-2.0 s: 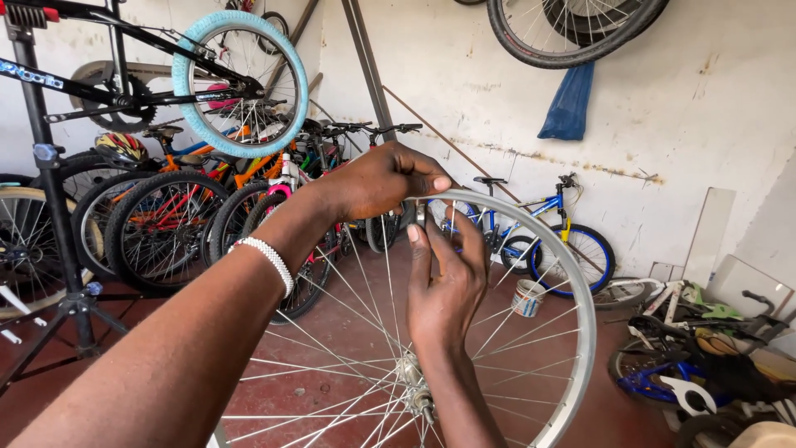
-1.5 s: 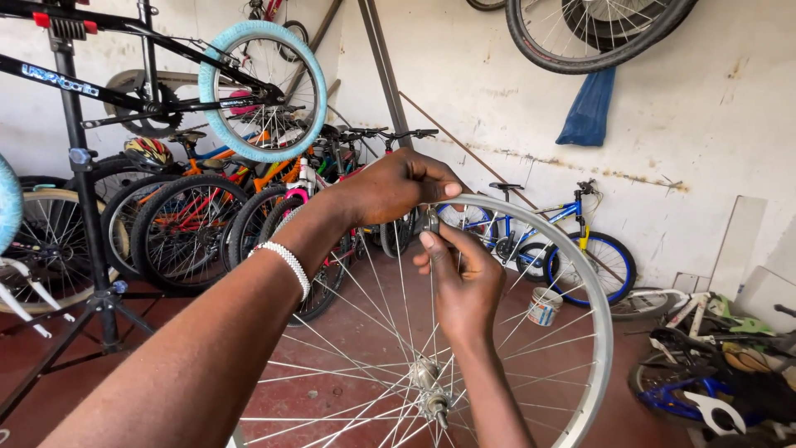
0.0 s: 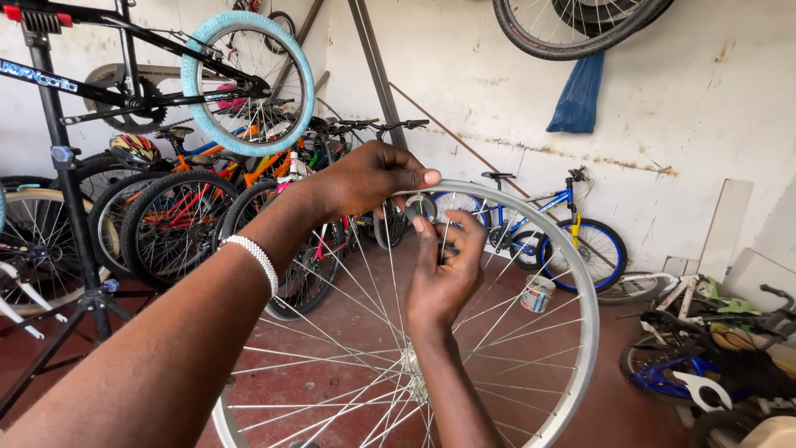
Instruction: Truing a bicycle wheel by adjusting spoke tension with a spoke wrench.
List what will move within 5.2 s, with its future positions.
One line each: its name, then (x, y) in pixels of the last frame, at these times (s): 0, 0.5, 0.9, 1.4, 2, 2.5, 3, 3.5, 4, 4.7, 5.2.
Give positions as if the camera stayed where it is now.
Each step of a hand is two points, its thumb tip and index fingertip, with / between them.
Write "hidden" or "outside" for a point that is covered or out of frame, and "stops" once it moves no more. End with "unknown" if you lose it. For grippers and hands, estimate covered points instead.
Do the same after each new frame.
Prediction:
left hand: (437, 179)/(429, 190) (431, 178)/(424, 195) (432, 178)/(417, 195) (436, 177)/(449, 163) (425, 177)/(419, 194) (427, 176)/(443, 179) (424, 178)/(441, 181) (416, 177)/(417, 181) (420, 178)/(446, 176) (418, 176)/(418, 188) (422, 178)/(423, 193)
right hand: (424, 221)/(450, 210) (427, 219)/(427, 218) (412, 223)/(427, 222) (436, 218)/(423, 233) (401, 221)/(422, 230) (432, 212)/(416, 234) (424, 220)/(412, 235) (426, 219)/(413, 237) (436, 216)/(409, 242) (424, 218)/(414, 232) (435, 227)/(435, 212)

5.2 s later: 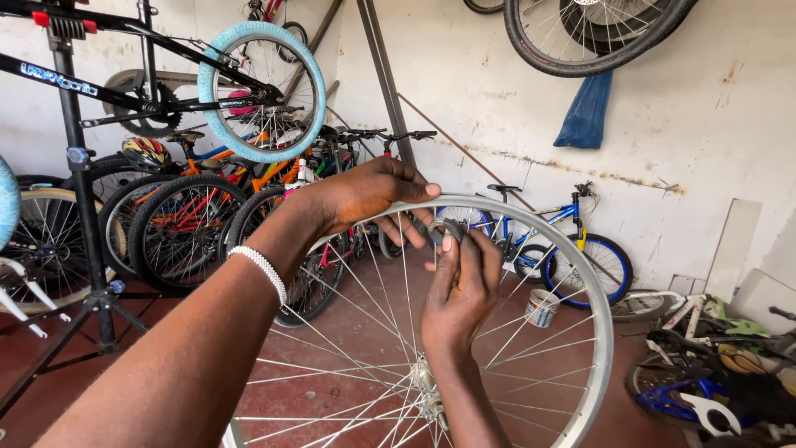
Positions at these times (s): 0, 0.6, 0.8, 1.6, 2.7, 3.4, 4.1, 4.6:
round metal spoke wrench: (448, 234) (417, 259) (416, 259) (421, 259) (454, 226) stops
left hand: (441, 193)/(441, 208) (437, 187)/(426, 207) (436, 187)/(424, 205) (428, 211)/(426, 187) (489, 185)/(500, 195) (479, 186)/(485, 196) stops
right hand: (452, 242)/(453, 228) (426, 268)/(414, 273) (427, 267)/(411, 269) (433, 264)/(411, 280) (454, 243)/(431, 242) (472, 241)/(451, 245) (491, 235)/(448, 234) (466, 236)/(433, 250)

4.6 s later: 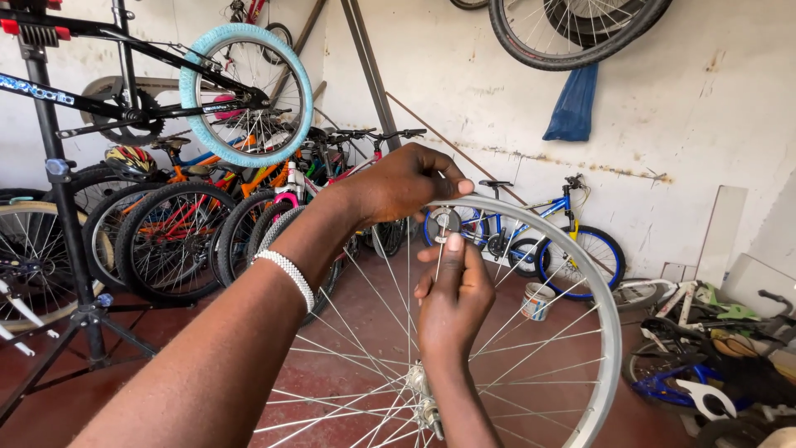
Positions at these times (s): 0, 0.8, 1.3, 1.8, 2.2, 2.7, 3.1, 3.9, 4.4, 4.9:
silver spoked bicycle wheel without tire: (423, 392) (416, 386) (440, 386) (433, 388) (433, 389) (431, 392) (429, 391) (430, 395) (435, 390) (438, 390)
round metal spoke wrench: (444, 225) (467, 233) (542, 266) (476, 232) (481, 234) (483, 229) stops
left hand: (465, 188)/(468, 194) (439, 189)/(447, 196) (509, 200)/(505, 208) (492, 200)/(501, 201) (492, 200)/(500, 201) (491, 199)/(500, 202) (491, 200)/(500, 200) (496, 203)/(501, 203) (502, 215)/(507, 209) (512, 206)/(509, 198)
right hand: (456, 236)/(423, 251) (474, 243)/(467, 243) (542, 275)/(533, 277) (471, 239)/(472, 243) (483, 250)/(480, 230) (477, 247)/(491, 230) (470, 243)/(484, 230) (483, 247)/(469, 246) (468, 241)/(491, 242) (496, 237)/(477, 253)

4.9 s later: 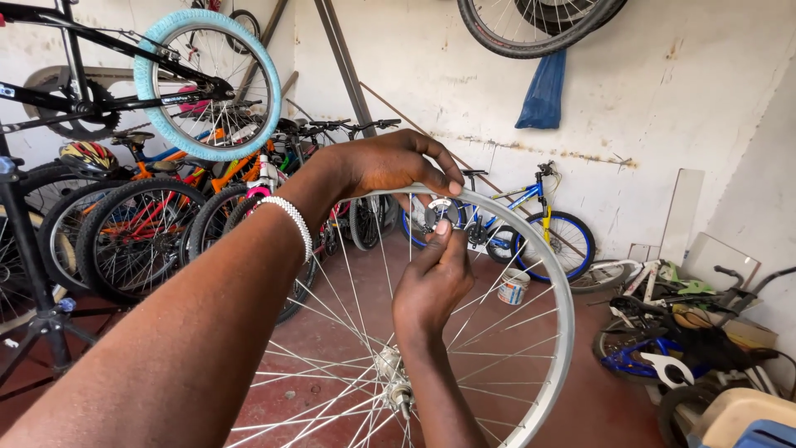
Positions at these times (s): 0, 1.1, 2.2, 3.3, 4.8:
left hand: (461, 190)/(460, 184) (455, 189)/(450, 189) (456, 189)/(451, 191) (459, 189)/(457, 195) (458, 191)/(452, 198)
right hand: (449, 222)/(432, 240) (434, 223)/(425, 242) (448, 225)/(421, 241) (442, 220)/(417, 241) (446, 222)/(451, 228)

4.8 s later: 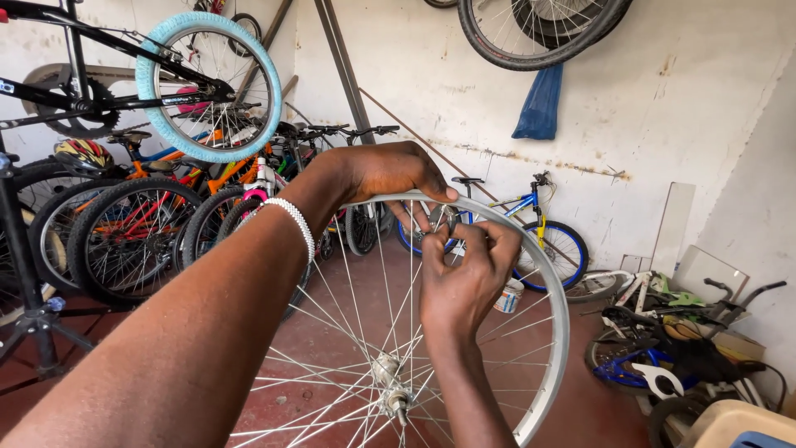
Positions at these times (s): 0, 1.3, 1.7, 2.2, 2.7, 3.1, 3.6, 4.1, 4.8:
round metal spoke wrench: (445, 224) (438, 230) (415, 232) (413, 223) stops
left hand: (460, 198)/(453, 206) (458, 190)/(458, 196) (458, 193)/(458, 197) (456, 188)/(459, 194) (447, 184)/(437, 195) (436, 182)/(408, 206) (428, 176)/(410, 191) (430, 183)/(415, 196) (431, 181)/(424, 195)
right hand: (448, 229)/(453, 235) (428, 238)/(437, 247) (402, 237)/(416, 235) (396, 227)/(419, 222) (407, 223)/(415, 222) (406, 220)/(433, 226) (424, 228)/(422, 221) (398, 228)/(423, 226) (402, 229)/(428, 224)

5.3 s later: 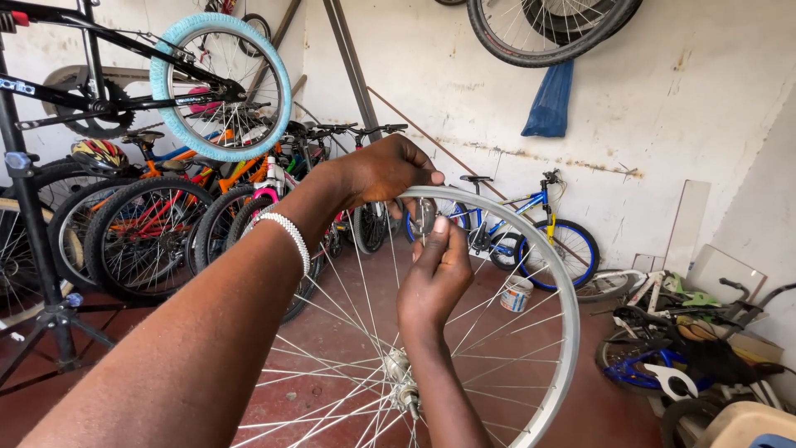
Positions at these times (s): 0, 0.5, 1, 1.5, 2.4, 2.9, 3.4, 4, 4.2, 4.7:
round metal spoke wrench: (425, 215) (422, 218) (420, 215) (424, 214) (422, 210) (420, 213) (420, 214) (417, 215) (416, 215) (417, 234)
left hand: (440, 179)/(440, 192) (436, 179)/(434, 190) (457, 175)/(445, 202) (461, 183)/(443, 200) (453, 186)/(435, 195) (448, 183)/(429, 190) (447, 185)/(429, 190) (448, 186)/(431, 190) stops
right hand: (441, 223)/(425, 229) (435, 219)/(417, 235) (416, 218)/(409, 238) (432, 228)/(422, 230) (426, 211)/(412, 227) (427, 224)/(406, 243) (416, 219)/(412, 225) (425, 221)/(436, 212) (391, 220)/(433, 212) (405, 239)/(433, 225)

